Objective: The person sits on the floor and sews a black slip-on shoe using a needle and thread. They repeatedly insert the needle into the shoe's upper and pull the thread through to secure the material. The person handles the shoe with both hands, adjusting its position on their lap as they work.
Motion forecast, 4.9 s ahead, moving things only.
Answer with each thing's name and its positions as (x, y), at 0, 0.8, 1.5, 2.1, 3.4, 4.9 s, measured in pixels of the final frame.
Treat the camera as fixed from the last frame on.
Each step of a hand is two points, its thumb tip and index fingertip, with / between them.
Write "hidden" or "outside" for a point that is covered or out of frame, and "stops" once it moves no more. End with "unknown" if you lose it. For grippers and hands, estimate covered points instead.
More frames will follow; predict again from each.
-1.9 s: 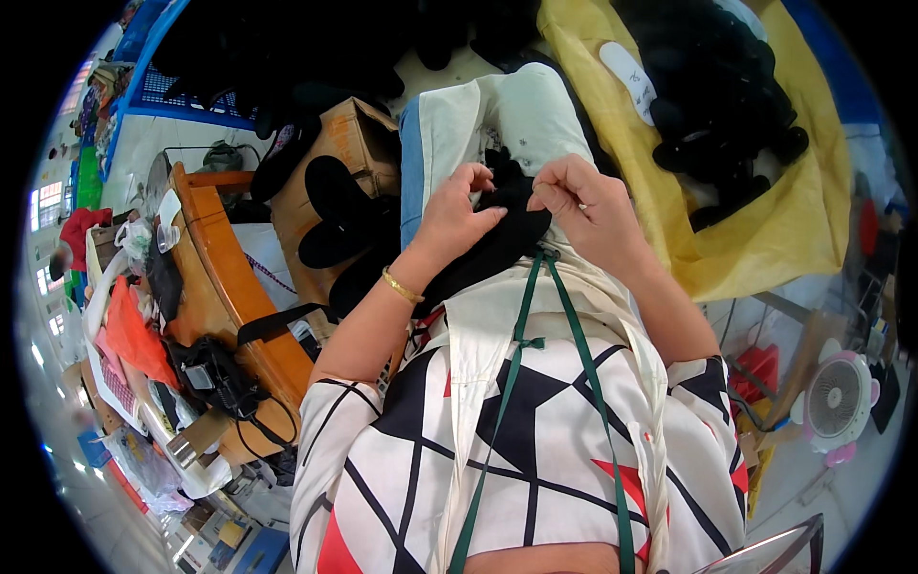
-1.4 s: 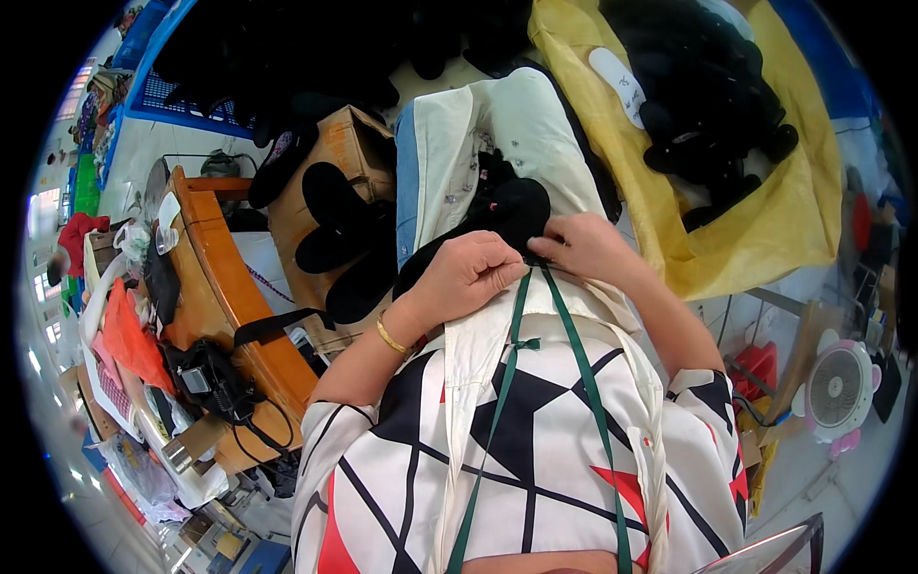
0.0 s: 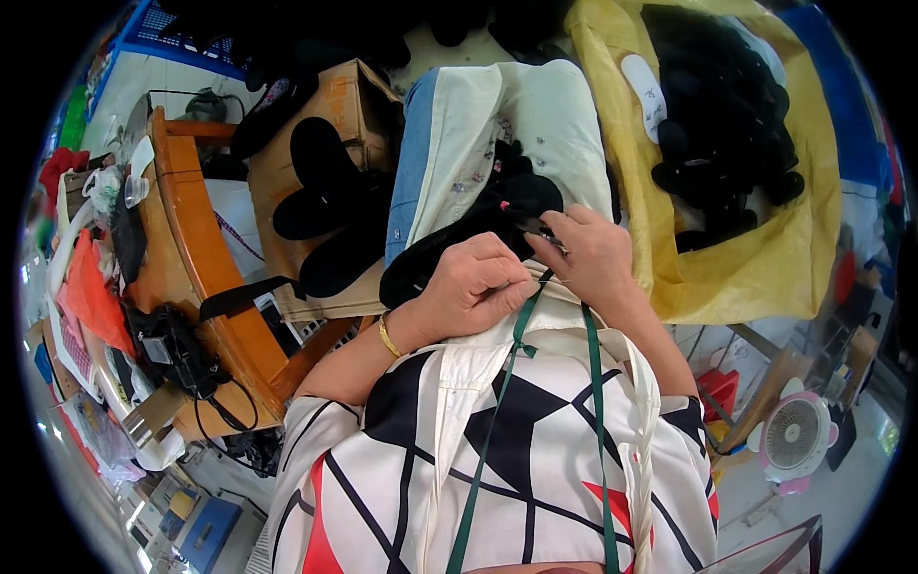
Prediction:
black slip-on shoe: (470, 232) (470, 232) (494, 221) (450, 200) hidden hidden
sewing needle: (531, 277) (507, 207) (604, 174) (602, 179) hidden (549, 184)
small metal scissors: (542, 237) (547, 253) (551, 266) (551, 266) hidden hidden
left hand: (529, 292)/(527, 284) (498, 229)/(506, 240) (504, 257)/(480, 243) (456, 244)/(462, 228) (531, 282)/(527, 277) (392, 300)/(392, 307)
right hand: (537, 238)/(548, 222) (526, 252)/(533, 225) (595, 173)/(584, 177) (592, 183)/(584, 169) (742, 186)/(709, 172) (559, 174)/(550, 184)

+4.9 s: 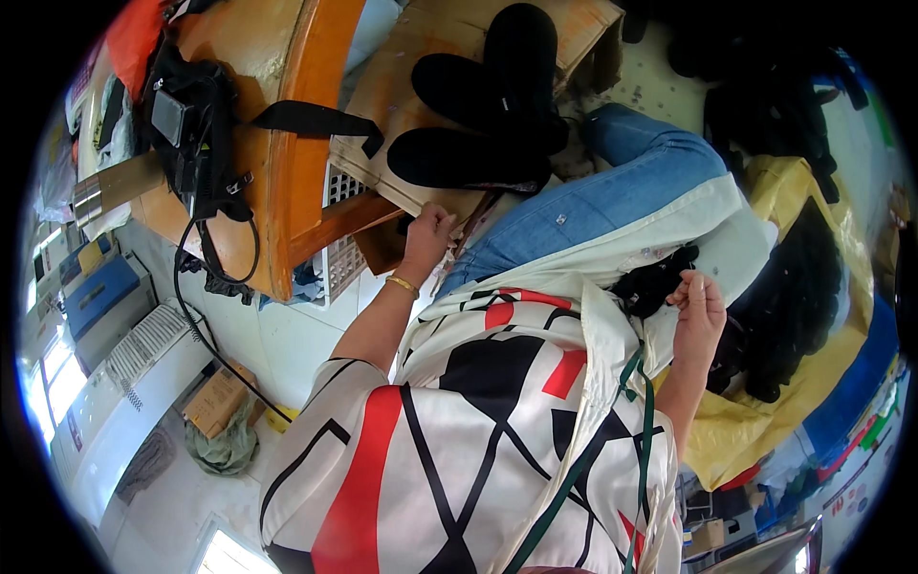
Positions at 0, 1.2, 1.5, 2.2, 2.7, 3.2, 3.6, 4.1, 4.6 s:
sewing needle: (684, 276) (671, 274) (650, 254) (571, 190) (628, 197) (645, 203) (644, 215) (655, 256) (651, 256)
length of black thread: hidden (439, 242) (450, 204) (529, 187) (622, 218) (626, 217) (637, 214) (648, 259) (646, 261)
left hand: (453, 218)/(446, 224) (428, 214)/(428, 230) (448, 188)/(433, 215) (485, 153)/(484, 162) (611, 215)/(613, 233) (597, 208)/(590, 237) (562, 129)/(562, 156) (648, 273)/(650, 272) (640, 274)/(641, 271)
right hand: (698, 278)/(683, 274) (682, 273)/(669, 270) (620, 246)/(613, 237) (575, 198)/(573, 202) (637, 199)/(629, 199) (655, 200)/(647, 204) (661, 218)/(653, 200) (678, 261)/(666, 257) (666, 262)/(655, 253)

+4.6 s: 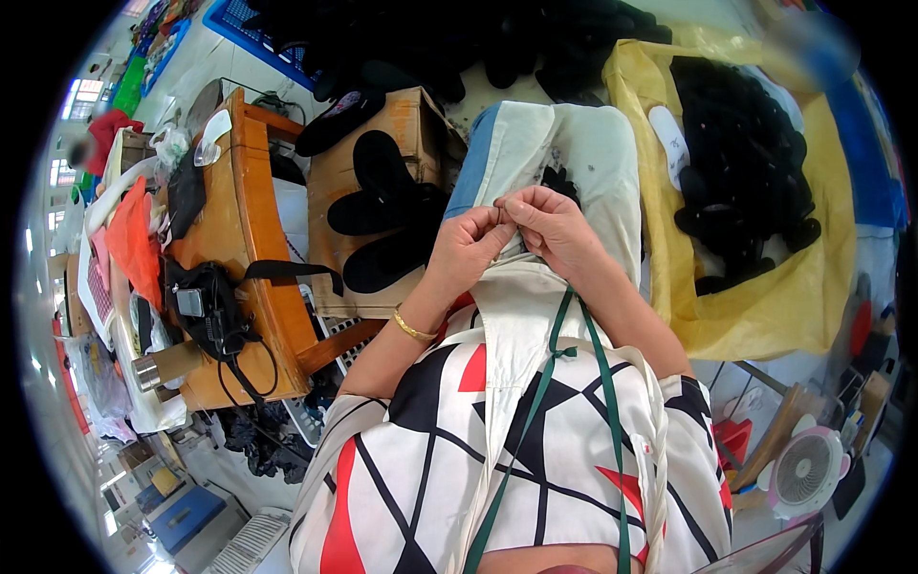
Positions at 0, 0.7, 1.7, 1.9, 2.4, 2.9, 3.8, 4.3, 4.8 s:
sewing needle: (502, 208) (502, 207) (502, 211) (505, 212) (501, 209) (476, 224) (479, 212) (491, 211) (481, 215)
length of black thread: (505, 215) (503, 217) (502, 221) (505, 223) (477, 214) (476, 232) (481, 219) (500, 217) (491, 224)
left hand: (510, 227)/(516, 226) (496, 222)/(501, 225) (493, 217)/(491, 215) (503, 231)/(509, 232) (423, 196)/(439, 209) (478, 241)/(478, 260) (475, 209)/(475, 212) (481, 202)/(482, 208) (463, 193)/(468, 200)
right hand: (513, 202)/(506, 205) (516, 202)/(509, 205) (512, 197)/(510, 212) (509, 202)/(511, 216) (502, 210)/(509, 216) (477, 214)/(484, 227) (490, 225)/(497, 223) (502, 220)/(505, 206) (498, 231)/(502, 231)

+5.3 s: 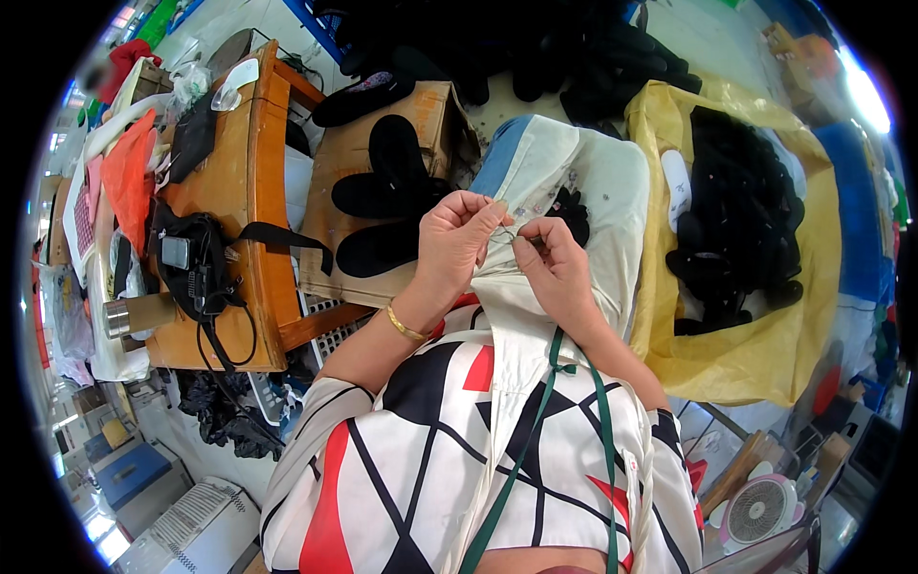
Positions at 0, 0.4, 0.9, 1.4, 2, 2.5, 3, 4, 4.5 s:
sewing needle: (506, 227) (508, 227) (504, 227) (506, 225) (509, 228) (509, 230) (517, 232) (547, 221) (581, 206)
length of black thread: (511, 237) (511, 236) (511, 239) (517, 235) (515, 237) (514, 239) (517, 238) (531, 209) (552, 211)
left hand: (496, 204)/(492, 208) (492, 204)/(494, 210) (488, 202)/(490, 209) (492, 204)/(498, 209) (494, 207)/(497, 212) (494, 208)/(496, 214) (496, 211)/(496, 213) (512, 201)/(518, 200) (537, 205)/(536, 209)
right hand: (516, 244)/(524, 234) (519, 244)/(521, 242) (521, 245)/(522, 242) (530, 243)/(533, 240) (522, 247)/(526, 244) (522, 250)/(527, 248) (524, 242)/(525, 230) (553, 226)/(548, 235) (590, 217)/(582, 226)

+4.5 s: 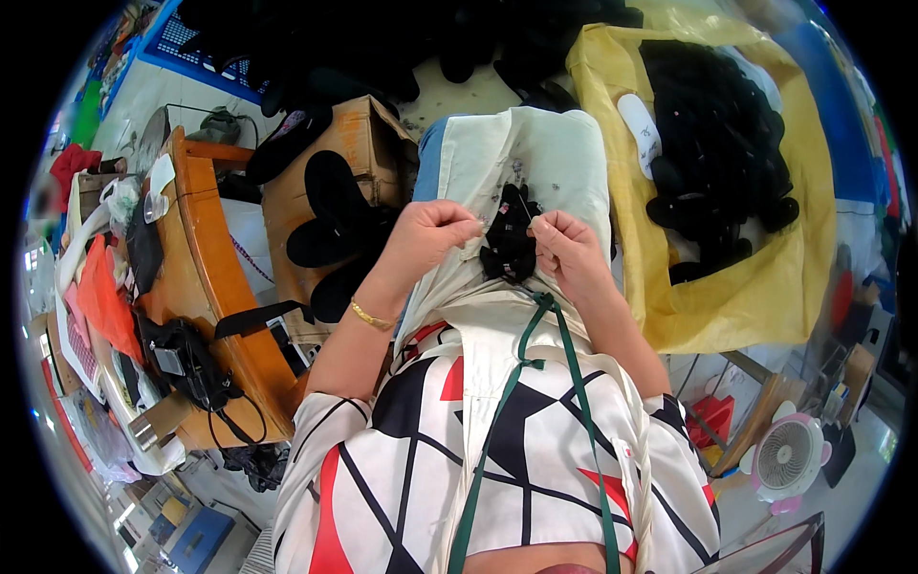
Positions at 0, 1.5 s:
sewing needle: (526, 210) (517, 229)
length of black thread: (495, 225) (510, 253)
left hand: (476, 225)/(477, 228) (495, 251)/(503, 249)

